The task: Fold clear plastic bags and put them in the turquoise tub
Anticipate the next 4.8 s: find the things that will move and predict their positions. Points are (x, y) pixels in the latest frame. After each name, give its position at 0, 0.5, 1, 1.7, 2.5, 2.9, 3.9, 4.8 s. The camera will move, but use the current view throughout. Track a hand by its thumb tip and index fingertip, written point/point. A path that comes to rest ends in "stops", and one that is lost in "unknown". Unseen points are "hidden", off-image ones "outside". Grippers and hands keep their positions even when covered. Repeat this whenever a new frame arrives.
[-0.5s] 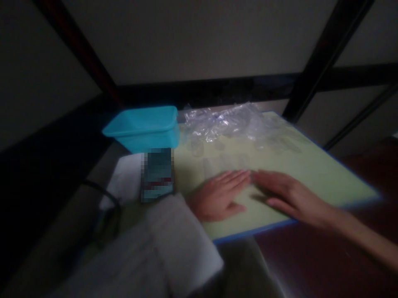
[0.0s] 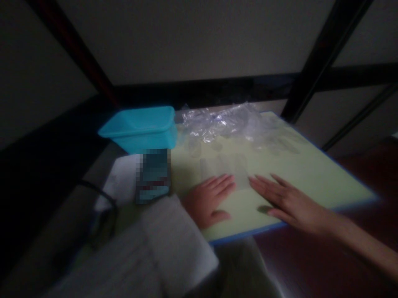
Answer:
clear plastic bag: (225, 170) (225, 170) (225, 170) (225, 170) (221, 174) (221, 176) (231, 184) hidden
left hand: (231, 218)/(236, 187) (212, 212)/(205, 183) (221, 180)/(215, 164) (209, 190)/(210, 176) (210, 198)/(211, 198) (211, 200)/(210, 198) (202, 187)/(206, 189) (195, 204)/(200, 206)
right hand: (265, 214)/(252, 185) (266, 213)/(253, 184) (230, 177)/(226, 160) (254, 184)/(248, 182) (256, 189)/(253, 191) (252, 182)/(247, 183) (268, 183)/(263, 186) (319, 198)/(305, 203)

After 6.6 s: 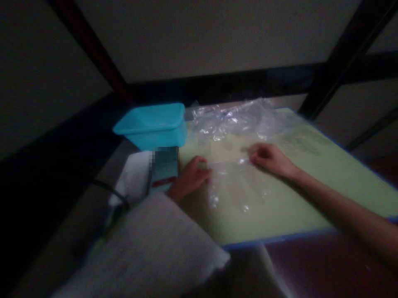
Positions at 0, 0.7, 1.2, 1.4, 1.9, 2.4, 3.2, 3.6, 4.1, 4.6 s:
clear plastic bag: (235, 182) (236, 184) (236, 183) (235, 182) (239, 184) (234, 185) (234, 185) (242, 190) (242, 182) (234, 182)
left hand: (211, 171)/(209, 164) (211, 195)/(205, 162) (207, 167)/(207, 154) (210, 165)/(209, 149) (223, 161)/(225, 146) (203, 174)/(206, 165) (201, 170)/(202, 162) (238, 178)/(234, 159) (253, 194)/(237, 164) (225, 201)/(212, 168)
right hand: (252, 160)/(248, 155) (252, 159)/(246, 154) (253, 158)/(249, 157) (256, 162)/(254, 159) (267, 181)/(271, 174) (256, 180)/(231, 153) (263, 195)/(239, 153) (250, 187)/(233, 155) (244, 195)/(233, 161) (247, 190)/(234, 159)

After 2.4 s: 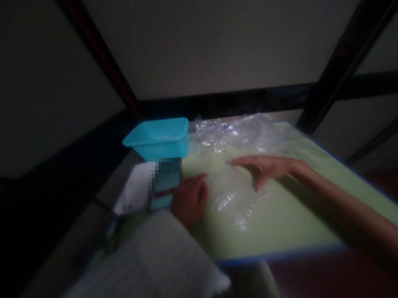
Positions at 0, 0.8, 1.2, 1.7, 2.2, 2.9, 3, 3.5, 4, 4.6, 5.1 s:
clear plastic bag: (235, 197) (234, 197) (242, 202) (243, 194) (235, 194) (236, 194) (236, 195) (235, 195) (235, 195) (231, 193) (229, 184)
left hand: (204, 186)/(208, 176) (202, 182)/(204, 173) (238, 190)/(235, 171) (254, 206)/(237, 176) (226, 214)/(214, 179) (215, 194)/(219, 193) (217, 196)/(220, 197) (217, 197)/(221, 203) (216, 196)/(219, 202) (215, 193)/(217, 199) (213, 185)/(216, 198)
right hand: (256, 192)/(231, 165) (264, 208)/(240, 165) (250, 199)/(234, 167) (245, 207)/(234, 173) (247, 203)/(235, 170) (278, 210)/(277, 215) unknown

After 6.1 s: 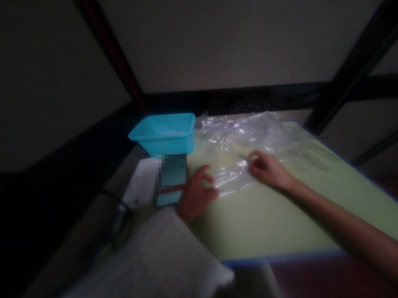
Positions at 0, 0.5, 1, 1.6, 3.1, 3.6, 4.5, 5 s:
clear plastic bag: (233, 178) (233, 178) (234, 179) (234, 179) (241, 179) (236, 178) (240, 177) (238, 184)
left hand: (216, 192)/(212, 168) (214, 193)/(210, 164) (214, 192)/(211, 166) (214, 192)/(213, 169) (258, 194)/(239, 170) (237, 192)/(225, 172) (222, 187)/(224, 168) (217, 180)/(224, 164)
right hand: (251, 169)/(248, 162) (254, 170)/(249, 163) (254, 170)/(251, 163) (256, 171)/(250, 165) (243, 184)/(237, 167) (249, 179)/(245, 163) (260, 165)/(254, 168) (261, 186)/(259, 195)

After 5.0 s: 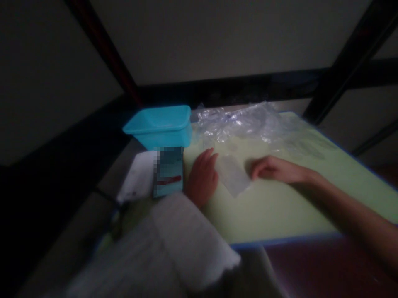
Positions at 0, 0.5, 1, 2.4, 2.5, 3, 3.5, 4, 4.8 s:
clear plastic bag: (234, 175) (228, 169) (228, 168) (228, 167) (228, 168) (229, 168) (228, 169) (229, 168) (235, 174)
left hand: (214, 171)/(220, 156) (245, 211)/(252, 185) (248, 217)/(254, 188) (240, 205)/(244, 181) (241, 207)/(246, 184) (240, 206)/(246, 185) (244, 218)/(248, 188) (246, 222)/(244, 189) (229, 196)/(238, 188)
right hand: (257, 176)/(255, 185) (259, 167)/(255, 175) (258, 169)/(255, 178) (254, 187)/(262, 191) (254, 187)/(263, 191) (252, 183)/(262, 188) (255, 184)/(261, 187) (252, 189)/(259, 192) unknown

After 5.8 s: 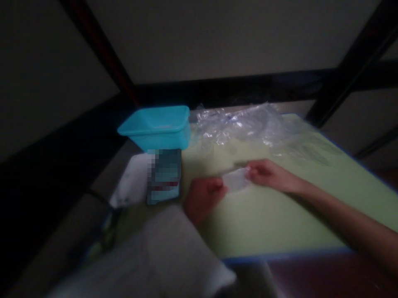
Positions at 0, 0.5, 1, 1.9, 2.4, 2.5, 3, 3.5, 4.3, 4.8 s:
left hand: (225, 188)/(225, 197) (224, 181)/(224, 189) (223, 181)/(223, 185) (241, 201)/(232, 178) (241, 203)/(232, 179) (241, 203)/(233, 179) (236, 205)/(230, 177) (243, 206)/(240, 182) (231, 198)/(230, 174) (231, 198)/(230, 176)
right hand: (246, 179)/(253, 182) (253, 167)/(250, 166) (237, 204)/(228, 174) (235, 203)/(228, 171) (236, 205)/(228, 172) (236, 204)/(229, 171) (241, 203)/(234, 168) (237, 207)/(228, 171) (252, 188)/(244, 181) (247, 188)/(252, 190)

